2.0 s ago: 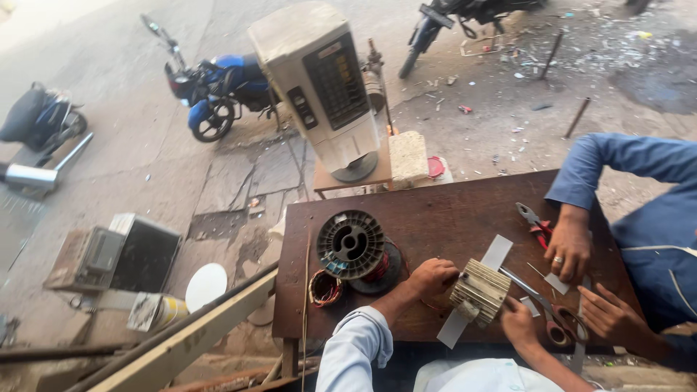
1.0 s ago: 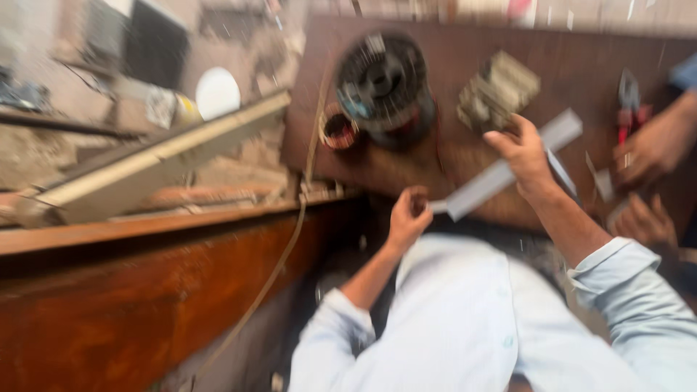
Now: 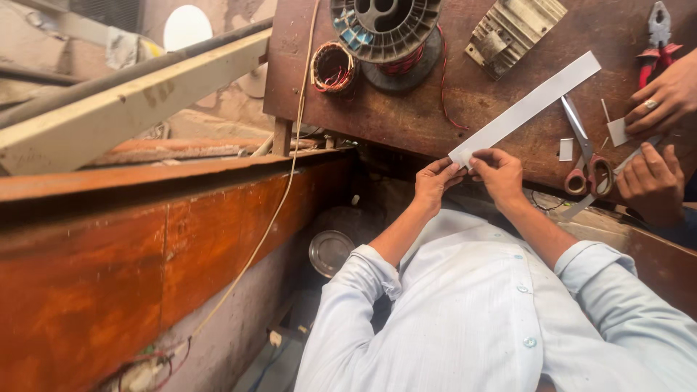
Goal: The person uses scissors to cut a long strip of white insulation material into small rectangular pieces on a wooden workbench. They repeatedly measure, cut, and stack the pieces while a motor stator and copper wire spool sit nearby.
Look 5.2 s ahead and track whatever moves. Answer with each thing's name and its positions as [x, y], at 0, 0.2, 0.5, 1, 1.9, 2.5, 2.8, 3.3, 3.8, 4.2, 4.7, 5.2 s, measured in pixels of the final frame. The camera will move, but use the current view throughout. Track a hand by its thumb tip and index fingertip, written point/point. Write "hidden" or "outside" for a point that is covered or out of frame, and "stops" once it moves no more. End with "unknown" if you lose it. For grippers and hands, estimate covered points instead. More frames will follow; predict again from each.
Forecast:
long white insulation strip: [525, 109] [521, 109] [525, 106] [524, 97] [517, 111] [519, 115] [521, 115] [529, 123] [545, 116] [545, 116] [545, 116] [513, 127]
red-handled scissors: [585, 155] [585, 155] [585, 155] [583, 143] [461, 194] [452, 195] [452, 199] [448, 192] [485, 175] [591, 179] [593, 173] [491, 151]
small white folded template piece: [466, 158] [462, 159] [460, 159] [454, 153] [441, 162] [439, 166] [439, 164] [442, 173] [464, 192] [557, 181] [570, 185] [473, 170]
small white cut rectangle: hidden hidden hidden hidden hidden hidden hidden hidden [470, 176] [570, 165] [567, 138] [567, 138]
left hand: [453, 166]/[455, 160] [455, 160]/[458, 154] [454, 156]/[456, 153] [449, 152]/[449, 150] [435, 158]/[436, 157] [435, 162]/[435, 161] [434, 161]/[434, 161] [436, 169]/[436, 169] [460, 186]/[458, 186] [548, 175]/[544, 174] [487, 158]/[477, 173] [440, 168]/[437, 168]
right hand: [472, 161]/[472, 157] [468, 158]/[469, 154] [466, 158]/[466, 153] [573, 176]/[594, 155] [457, 212]/[456, 191] [449, 214]/[449, 189] [448, 220]/[450, 193] [445, 211]/[447, 185] [475, 197]/[482, 170] [566, 188]/[586, 173] [574, 191]/[595, 170] [480, 172]/[487, 148]

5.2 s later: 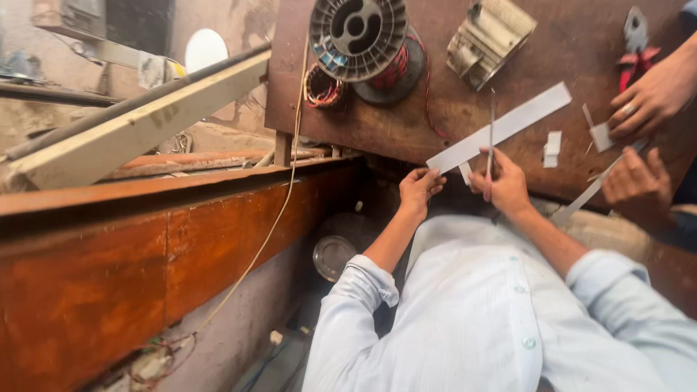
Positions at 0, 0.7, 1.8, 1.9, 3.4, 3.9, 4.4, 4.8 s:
long white insulation strip: [500, 128] [507, 108] [524, 109] [524, 112] [528, 123] [525, 125] [529, 127] [538, 130]
red-handled scissors: [490, 150] [490, 184] [458, 187] [457, 183] [535, 153] [488, 137] [489, 199] [462, 185]
small white folded template piece: [466, 172] [444, 157] [445, 160] [446, 163] [499, 162] [458, 152] [452, 156] [451, 161]
left hand: [436, 170]/[434, 170] [438, 155]/[440, 155] [440, 156]/[441, 157] [440, 158]/[442, 158] [455, 150]/[450, 149] [449, 152]/[452, 150] stops
right hand: [472, 174]/[480, 149] [475, 217]/[484, 187] [447, 210]/[451, 186] [447, 206]/[450, 183] [503, 167]/[525, 145] [463, 154]/[480, 132] [470, 219]/[480, 194] [449, 206]/[450, 187]

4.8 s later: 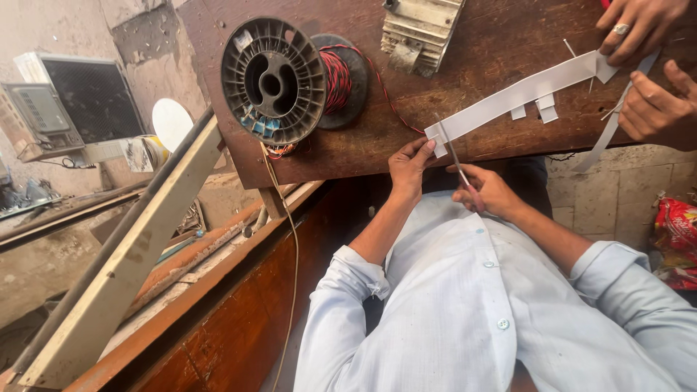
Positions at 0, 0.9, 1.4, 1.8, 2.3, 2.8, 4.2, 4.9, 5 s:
long white insulation strip: [513, 97] [515, 99] [530, 100] [530, 100] [534, 97] [530, 97] [517, 103] [531, 108] [532, 107]
red-handled scissors: [460, 168] [458, 179] [453, 173] [538, 124] [580, 110] [551, 108] [495, 125] [468, 176] [467, 176]
small white folded template piece: [438, 147] [440, 151] [440, 160] [484, 126] [532, 126] [509, 128] [447, 141] [448, 146] [449, 147]
small white cut rectangle: hidden hidden [437, 144] [484, 114] [509, 90] stops
left hand: [431, 143]/[432, 139] [433, 146]/[433, 143] [435, 155]/[436, 154] [476, 125]/[474, 122] [466, 124]/[452, 98] [457, 141]/[447, 121] [443, 140]/[443, 137] [444, 145]/[444, 141] [444, 147]/[446, 143]
right hand: [454, 200]/[449, 171] [450, 210]/[449, 176] [444, 205]/[444, 169] [500, 151]/[517, 121] [536, 134]/[558, 106] [514, 138]/[530, 109] [467, 170]/[484, 134] [460, 206]/[457, 176] [460, 207]/[456, 177]

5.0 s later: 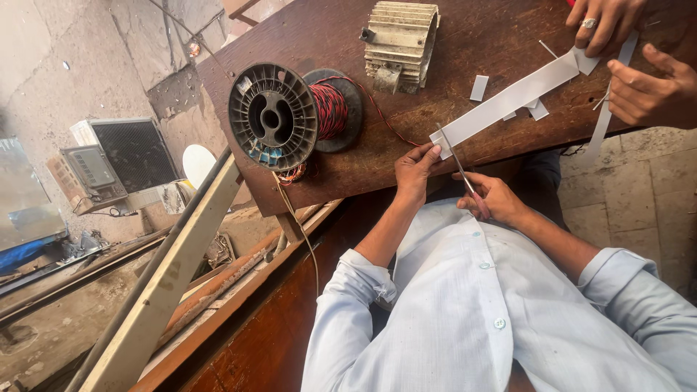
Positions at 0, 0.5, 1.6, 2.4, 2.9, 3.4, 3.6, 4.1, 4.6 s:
red-handled scissors: [463, 174] [462, 177] [526, 123] [485, 124] [467, 123] [495, 176] [474, 170] [466, 171] [465, 174]
small white folded template piece: [442, 149] [442, 151] [492, 143] [461, 144] [448, 145] [448, 140] [447, 142] [445, 144] [441, 145]
left hand: [437, 149]/[439, 145] [436, 149]/[437, 147] [457, 141]/[441, 119] [442, 146]/[443, 143] [443, 146]/[444, 139] [442, 137]/[444, 134] [441, 138]/[442, 135] [438, 140]/[438, 138] [434, 141]/[434, 140]
right hand: [457, 205]/[454, 176] [457, 213]/[457, 181] [494, 150]/[508, 120] [464, 155]/[474, 120] [452, 155]/[463, 120] [490, 213]/[486, 184] [474, 202]/[468, 177] [461, 200]/[457, 174] [461, 205]/[456, 176]

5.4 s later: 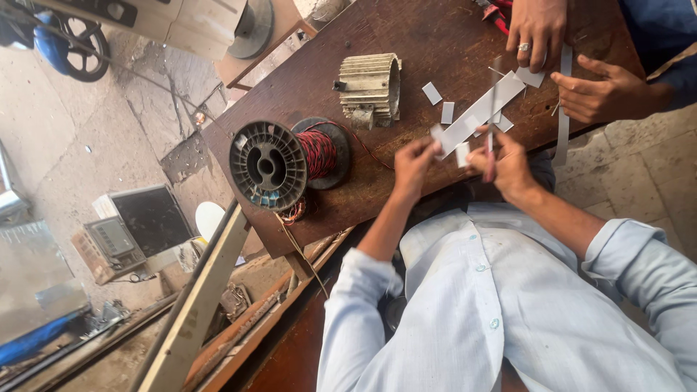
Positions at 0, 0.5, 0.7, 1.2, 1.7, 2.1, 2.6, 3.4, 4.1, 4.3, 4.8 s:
long white insulation strip: [479, 113] [472, 119] [476, 116] [467, 111] [474, 122] [464, 118] [470, 120] [471, 121] [474, 118] stops
red-handled scissors: [491, 128] [493, 137] [488, 128] [464, 129] [447, 134] [486, 190] [457, 186] [455, 188] [463, 150] [487, 120] [487, 127]
small white folded template piece: [463, 155] [467, 161] [464, 155] [448, 158] [438, 162] [428, 158] [431, 162] [430, 164] [445, 176] [462, 146] [463, 151]
small white cut rectangle: [438, 133] [425, 105] stops
small white cut rectangle: hidden hidden hidden hidden hidden hidden hidden hidden [440, 165] [429, 124] [427, 96]
left hand: [439, 149]/[436, 143] [441, 160]/[423, 142] [444, 161]/[427, 149] [430, 161]/[432, 156] [432, 164]/[434, 159] [422, 159]/[423, 157] [424, 161]/[424, 158] [425, 164]/[425, 162] [441, 171]/[440, 171] [432, 145]/[423, 139] [443, 150]/[435, 146]
right hand: [471, 161]/[474, 133] [474, 163]/[480, 134] [470, 159]/[476, 129] [454, 162]/[456, 130] [441, 162]/[442, 132] [482, 224]/[481, 191] [458, 215]/[451, 190] [453, 218]/[449, 193] [452, 181]/[450, 153] [466, 156]/[470, 131] [467, 156]/[474, 129]

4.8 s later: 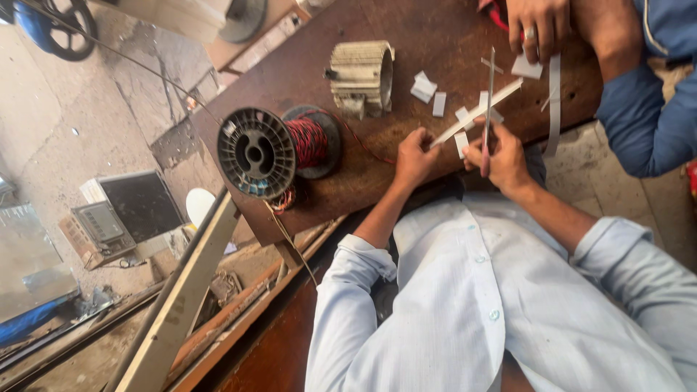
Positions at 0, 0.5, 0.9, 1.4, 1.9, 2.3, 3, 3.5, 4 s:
long white insulation strip: [477, 111] [471, 112] [473, 113] [475, 98] [476, 101] [478, 109] [484, 97] [482, 109] [469, 108]
red-handled scissors: [487, 120] [461, 122] [458, 125] [466, 174] [456, 170] [456, 166] [499, 112] [497, 125] [454, 124]
small white folded template piece: [462, 144] [443, 148] [438, 150] [432, 139] [432, 144] [439, 150] [471, 139] [473, 148] [440, 146]
left hand: [441, 142]/[433, 139] [430, 152]/[432, 149] [430, 151]/[430, 144] [423, 138]/[424, 132] [424, 141]/[425, 137] [431, 148]/[431, 144] [439, 126]/[427, 115] [445, 133]/[435, 131] [432, 149]/[432, 143]
right hand: [465, 149]/[473, 121] [448, 153]/[452, 124] [446, 158]/[454, 126] [465, 206]/[458, 176] [454, 203]/[448, 171] [453, 199]/[448, 166] [474, 150]/[480, 121] [475, 155]/[482, 123] [444, 153]/[448, 117]

